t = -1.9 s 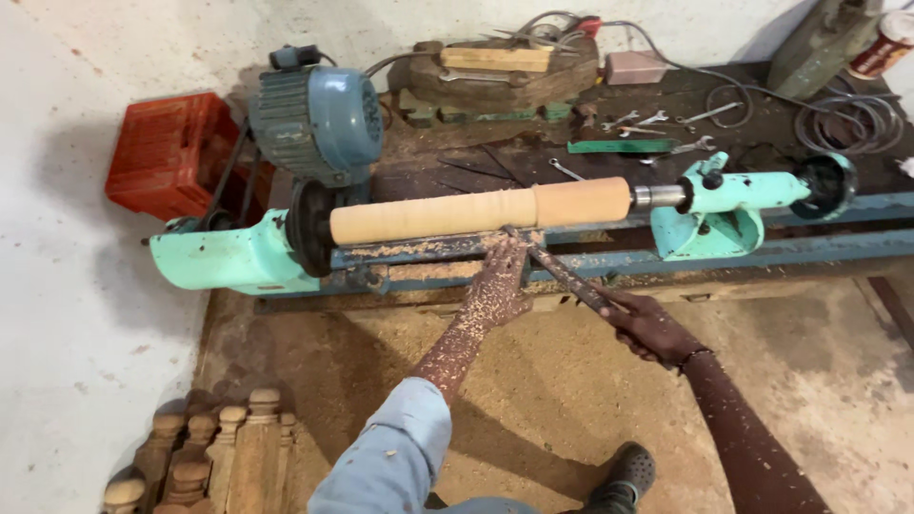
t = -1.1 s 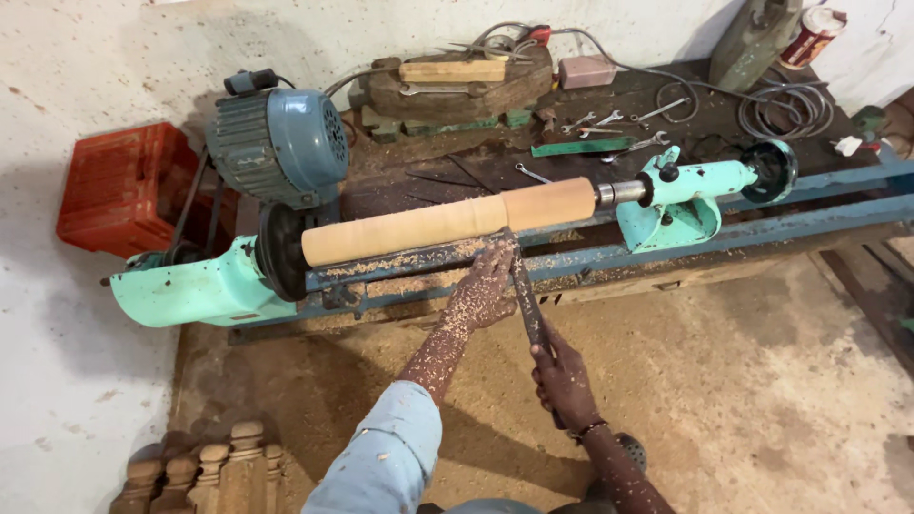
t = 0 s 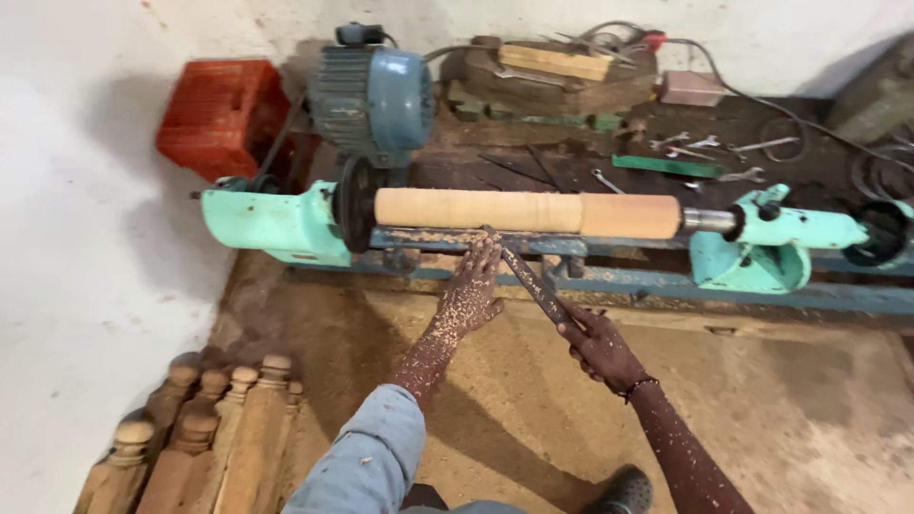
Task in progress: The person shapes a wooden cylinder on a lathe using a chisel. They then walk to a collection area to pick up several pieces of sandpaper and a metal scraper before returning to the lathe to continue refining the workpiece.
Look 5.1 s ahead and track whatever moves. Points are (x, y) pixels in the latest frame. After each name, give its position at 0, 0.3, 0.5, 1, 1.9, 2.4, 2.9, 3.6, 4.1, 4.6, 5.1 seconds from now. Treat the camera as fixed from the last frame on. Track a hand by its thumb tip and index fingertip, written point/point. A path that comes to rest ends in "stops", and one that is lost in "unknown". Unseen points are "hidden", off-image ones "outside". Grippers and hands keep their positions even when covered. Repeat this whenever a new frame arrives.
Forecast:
long flat metal chisel: (546, 300) (523, 293) (524, 290) (521, 293) (516, 295) (510, 311) (514, 284) (520, 293) (509, 287) (488, 278) (494, 289)
left hand: (502, 299)/(495, 243) (479, 297)/(465, 240) (477, 296)/(463, 241) (482, 300)/(459, 240) (489, 304)/(471, 242) (484, 305)/(473, 244) (476, 298)/(468, 252) (492, 302)/(474, 243) (471, 295)/(451, 240) (451, 288)/(430, 235) (472, 299)/(446, 243)
right hand: (558, 326)/(555, 298) (534, 316)/(532, 288) (533, 309)/(532, 285) (529, 309)/(528, 286) (530, 323)/(531, 298) (513, 336)/(520, 307) (528, 307)/(527, 284) (536, 318)/(534, 296) (519, 306)/(518, 289) (499, 294)/(499, 277) (506, 309)/(507, 290)

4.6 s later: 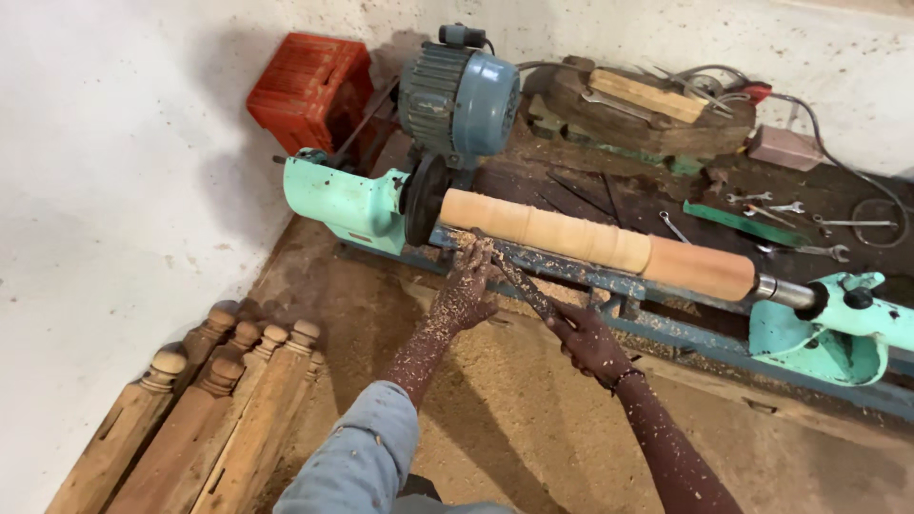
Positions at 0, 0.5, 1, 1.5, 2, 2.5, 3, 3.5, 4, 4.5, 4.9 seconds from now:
long flat metal chisel: (537, 300) (541, 312) (549, 301) (551, 327) (579, 341) (644, 369) (649, 382) (662, 391) (649, 386) (624, 376) (651, 370)
left hand: (497, 300)/(488, 244) (516, 316)/(501, 255) (510, 307)/(506, 257) (516, 318)/(510, 255) (542, 327)/(539, 261) (605, 349)/(619, 283) (620, 323)/(633, 273) (597, 245)/(581, 212) (606, 266)/(609, 225) (623, 351)/(648, 300) (631, 355)/(646, 300)
right hand: (547, 319)/(550, 301) (552, 336)/(555, 316) (563, 324)/(565, 308) (555, 347)/(554, 325) (584, 360)/(587, 335) (651, 396)/(651, 370) (648, 410)/(655, 387) (664, 443)/(673, 417) (638, 426)/(659, 394) (615, 401)/(640, 373) (651, 405)/(664, 376)

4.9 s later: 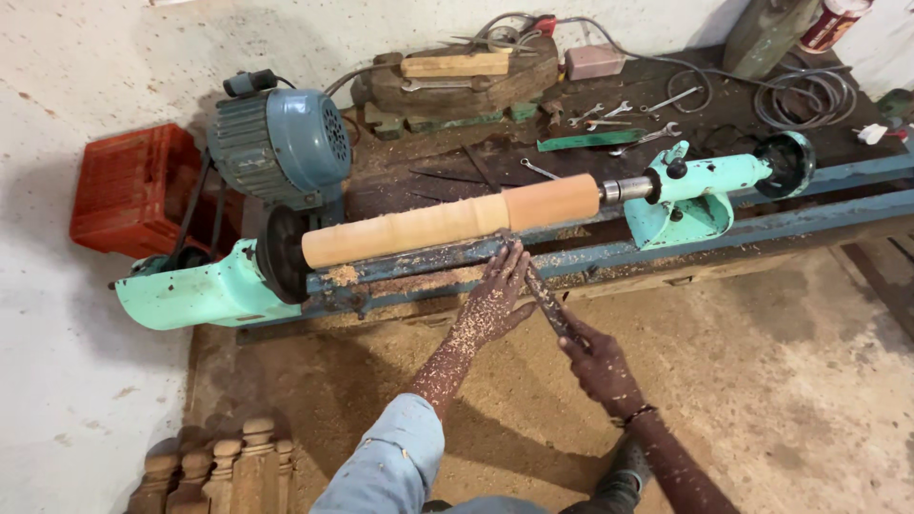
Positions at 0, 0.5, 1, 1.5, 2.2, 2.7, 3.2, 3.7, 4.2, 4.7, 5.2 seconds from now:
long flat metal chisel: (553, 311) (565, 294) (563, 285) (563, 277) (529, 323) (540, 295) (495, 290) (459, 307) (540, 305) (429, 301) (408, 300)
left hand: (535, 305)/(523, 252) (531, 300)/(516, 248) (530, 300)/(514, 246) (533, 299)/(513, 244) (513, 311)/(508, 255) (510, 307)/(495, 252) (466, 304)/(440, 255) (440, 311)/(408, 263) (533, 294)/(503, 248) (417, 307)/(387, 263) (394, 306)/(358, 267)
right hand: (562, 343)/(564, 311) (581, 318)/(575, 287) (584, 306)/(574, 278) (586, 296)/(574, 271) (529, 358)/(536, 321) (555, 324)/(552, 293) (511, 311)/(502, 281) (467, 329)/(461, 297) (547, 337)/(546, 305) (440, 328)/(437, 300) (412, 321)/(408, 295)

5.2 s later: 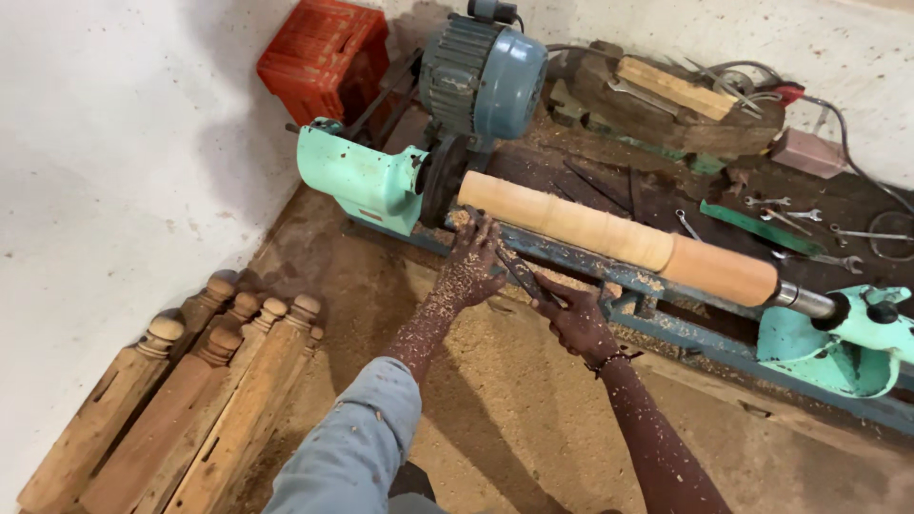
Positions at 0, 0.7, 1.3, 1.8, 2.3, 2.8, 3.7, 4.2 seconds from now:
long flat metal chisel: (527, 280) (522, 277) (534, 281) (546, 287) (553, 284) (565, 291) (611, 315) (632, 326)
left hand: (502, 276)/(492, 224) (510, 273)/(487, 217) (530, 279)/(503, 220) (537, 283)/(510, 226) (548, 285)/(521, 225) (556, 290)/(532, 235) (603, 313)/(580, 250) (619, 320)/(597, 256)
right hand: (532, 302)/(536, 277) (530, 297)/(531, 273) (546, 303)/(547, 280) (556, 306)/(558, 283) (565, 309)/(567, 285) (576, 314)/(578, 293) (625, 339)/(626, 312) (644, 351)/(643, 322)

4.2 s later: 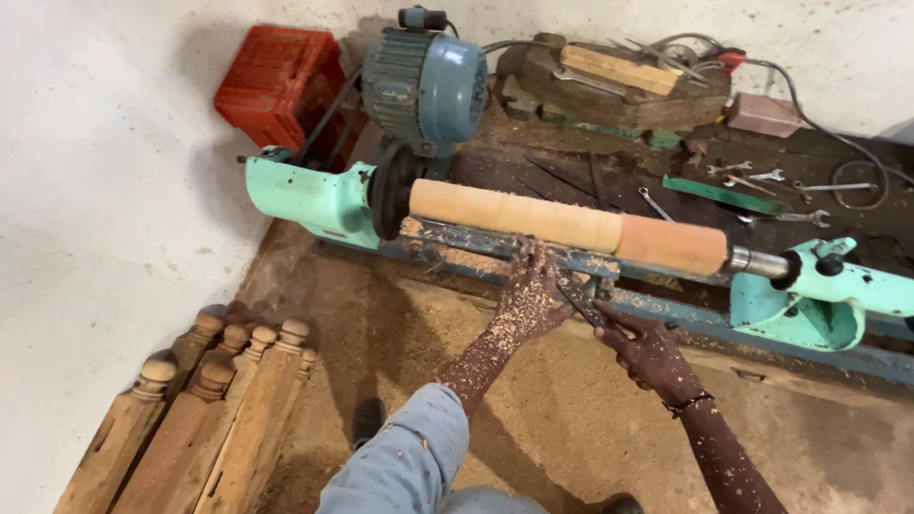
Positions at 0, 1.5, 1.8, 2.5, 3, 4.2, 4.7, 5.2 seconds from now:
long flat metal chisel: (588, 310) (655, 357) (663, 394) (659, 391) (657, 396) (751, 402) outside outside
left hand: (579, 306)/(550, 246) (572, 240)/(554, 199) (568, 217)/(547, 199) (545, 206)/(527, 198) (574, 213)/(556, 201) (645, 236)/(636, 225) outside outside
right hand: (597, 333)/(596, 305) (662, 416)/(678, 387) (665, 470)/(685, 438) (654, 464)/(678, 435) (650, 473)/(678, 444) (726, 475)/(760, 445) outside outside

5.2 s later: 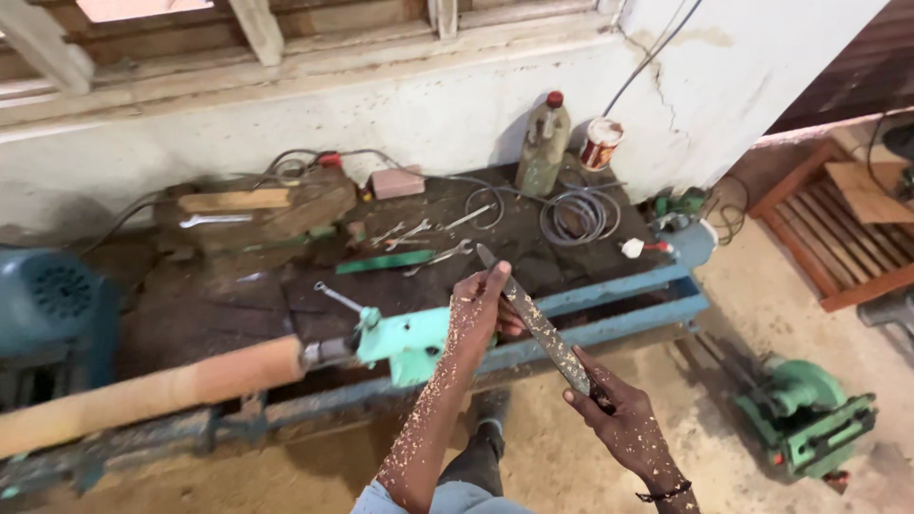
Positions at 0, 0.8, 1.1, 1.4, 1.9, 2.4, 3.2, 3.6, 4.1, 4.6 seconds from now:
long flat metal chisel: (546, 333) (677, 131) (725, 55) (729, 44) (721, 43) (741, 56) outside outside hidden hidden
left hand: (501, 263)/(514, 292) (636, 89)/(632, 101) (673, 22)/(667, 39) (691, 9)/(680, 24) (689, 10)/(678, 28) (735, 17)/(727, 30) outside/(906, 262) outside unknown
right hand: (568, 395)/(578, 347) (745, 86)/(748, 63) outside outside outside (762, 87)/(745, 101) outside/(911, 424) outside outside unknown

